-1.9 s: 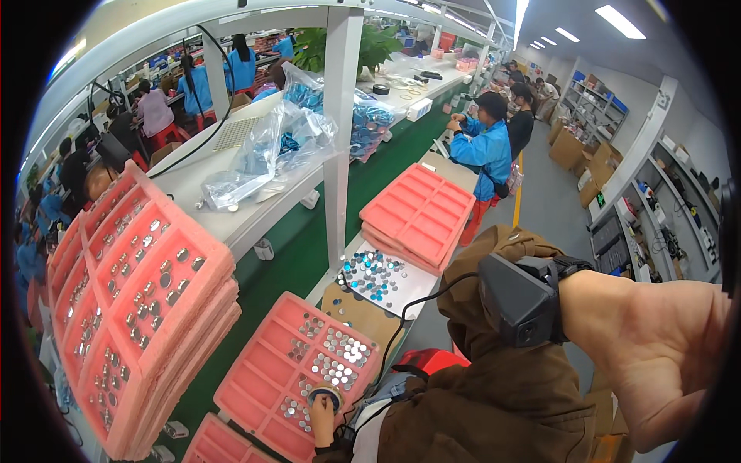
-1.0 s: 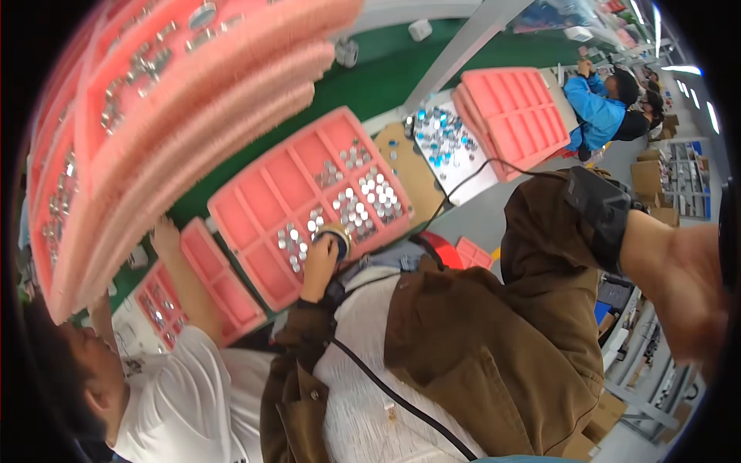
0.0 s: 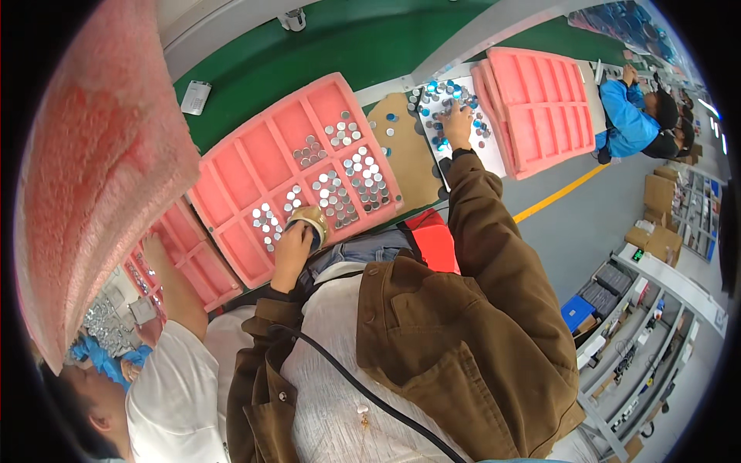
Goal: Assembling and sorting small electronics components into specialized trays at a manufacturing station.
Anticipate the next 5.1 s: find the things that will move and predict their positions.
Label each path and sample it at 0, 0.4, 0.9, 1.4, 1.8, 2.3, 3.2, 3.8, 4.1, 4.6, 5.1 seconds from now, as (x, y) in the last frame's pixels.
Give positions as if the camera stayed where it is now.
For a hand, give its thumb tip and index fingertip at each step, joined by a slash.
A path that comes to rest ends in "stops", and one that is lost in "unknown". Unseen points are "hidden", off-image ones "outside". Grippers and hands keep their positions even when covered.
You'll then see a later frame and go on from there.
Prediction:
small round metal disc: hidden hidden hidden hidden hidden (297, 228) (290, 218) (302, 215) (314, 208) hidden hidden
left hand: (308, 229)/(305, 231) (312, 228)/(310, 227) (312, 230)/(311, 227) (311, 230)/(311, 225) (315, 234)/(312, 232) (285, 210)/(305, 208) (277, 215)/(293, 224) (299, 213)/(307, 217) (306, 219)/(304, 221) (310, 230)/(305, 233) (268, 211)/(304, 208)
right hand: (441, 118)/(452, 102) (440, 114)/(448, 105) (443, 111)/(453, 104) (446, 118)/(450, 111) (437, 113)/(443, 110) (301, 237)/(297, 228) (301, 221)/(292, 215) (306, 218)/(303, 209) (318, 197)/(314, 192) (339, 111)/(336, 105) (312, 168)/(308, 161)

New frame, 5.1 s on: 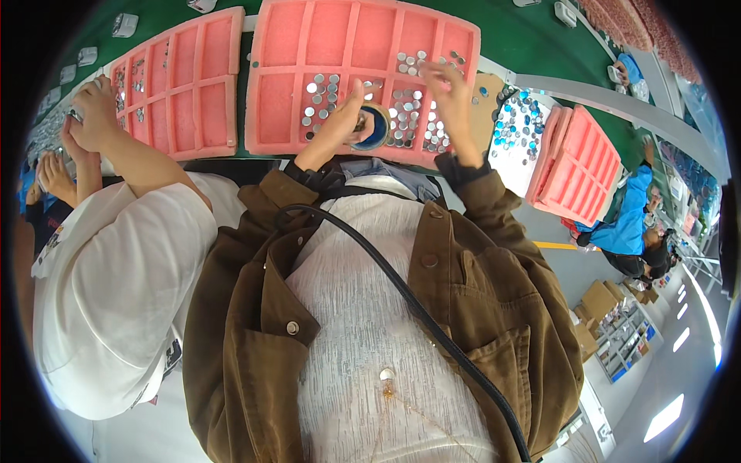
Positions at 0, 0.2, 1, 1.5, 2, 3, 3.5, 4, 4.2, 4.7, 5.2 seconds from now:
small round metal disc: hidden (363, 111) (382, 100) (383, 106) (458, 54) hidden hidden hidden hidden hidden hidden
left hand: (356, 82)/(382, 105) (356, 76)/(390, 99) (378, 93)/(380, 105) (378, 102)/(375, 106) (377, 123)/(365, 123) (354, 86)/(368, 94) (350, 83)/(355, 83) (374, 100)/(374, 111) (376, 98)/(377, 110) (375, 100)/(380, 109) (365, 96)/(367, 111)
right hand: (422, 78)/(420, 70) (373, 119)/(371, 106) (391, 101)/(389, 100) (388, 103)/(379, 107) (459, 51)/(461, 48) (356, 126)/(351, 110) (355, 121)/(359, 114) (384, 93)/(382, 95) (390, 93)/(382, 95) (387, 103)/(385, 103) (378, 102)/(373, 107)

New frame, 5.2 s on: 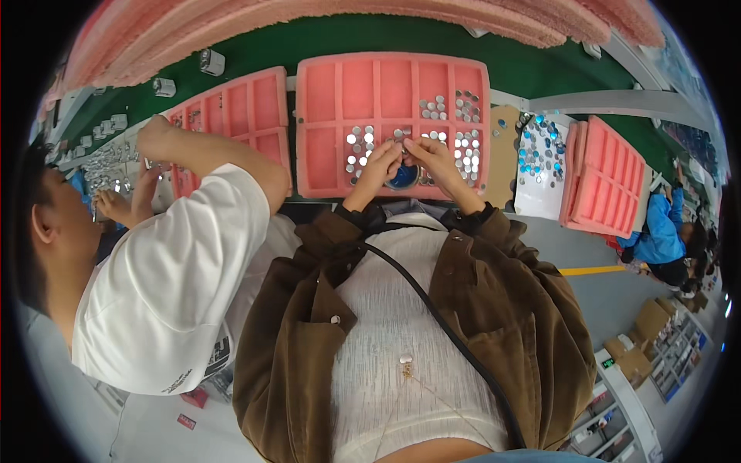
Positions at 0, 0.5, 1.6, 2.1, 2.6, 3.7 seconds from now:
left hand: (396, 143)/(399, 155) (403, 145)/(403, 158) (406, 166)/(396, 169) (402, 170)/(393, 170) (396, 145)/(400, 154) (392, 137)/(402, 142)
right hand: (408, 147)/(405, 152) (412, 147)/(405, 149) (434, 84)/(434, 81) (434, 88)/(432, 84) (420, 106)/(418, 98) (404, 145)/(402, 137)

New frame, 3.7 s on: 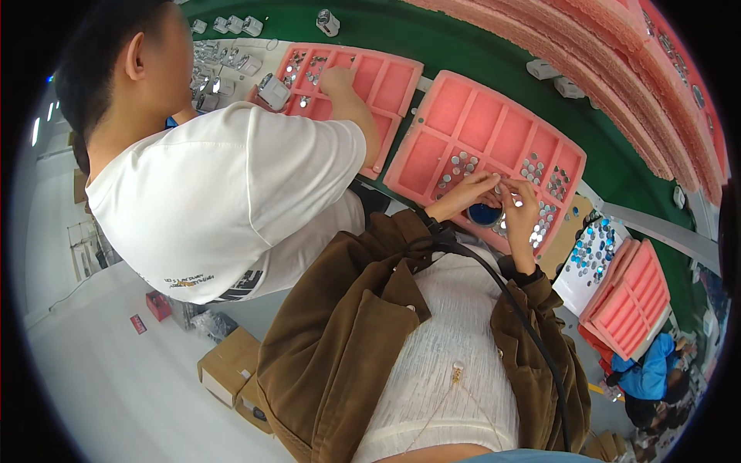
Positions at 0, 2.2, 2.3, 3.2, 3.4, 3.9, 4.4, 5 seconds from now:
small round metal disc: (499, 181) (498, 180) (498, 180) (497, 186) (500, 188) (519, 187) (535, 186) (536, 156)
left hand: (495, 177)/(500, 185) (498, 186)/(496, 195) (498, 185)/(496, 195) (497, 195)/(489, 194) (496, 193)/(489, 192) (487, 202)/(480, 200) (487, 210)/(474, 207) (485, 214)/(478, 206)
right hand: (502, 189)/(504, 182) (504, 189)/(505, 183) (505, 189)/(505, 182) (503, 193)/(501, 184) (506, 191)/(506, 183) (537, 196)/(537, 191) (539, 185)/(540, 180) (541, 168)/(541, 158)

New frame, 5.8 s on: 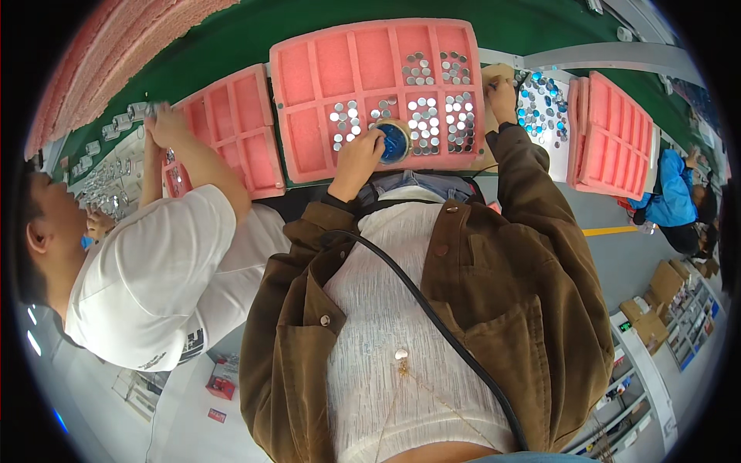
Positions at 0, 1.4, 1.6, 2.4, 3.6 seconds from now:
left hand: (382, 140)/(381, 138) (379, 122)/(379, 127) (377, 119)/(379, 128) (376, 123)/(380, 130) (379, 125)/(381, 131)
right hand: (488, 85)/(494, 81) (388, 117)/(385, 112) stops

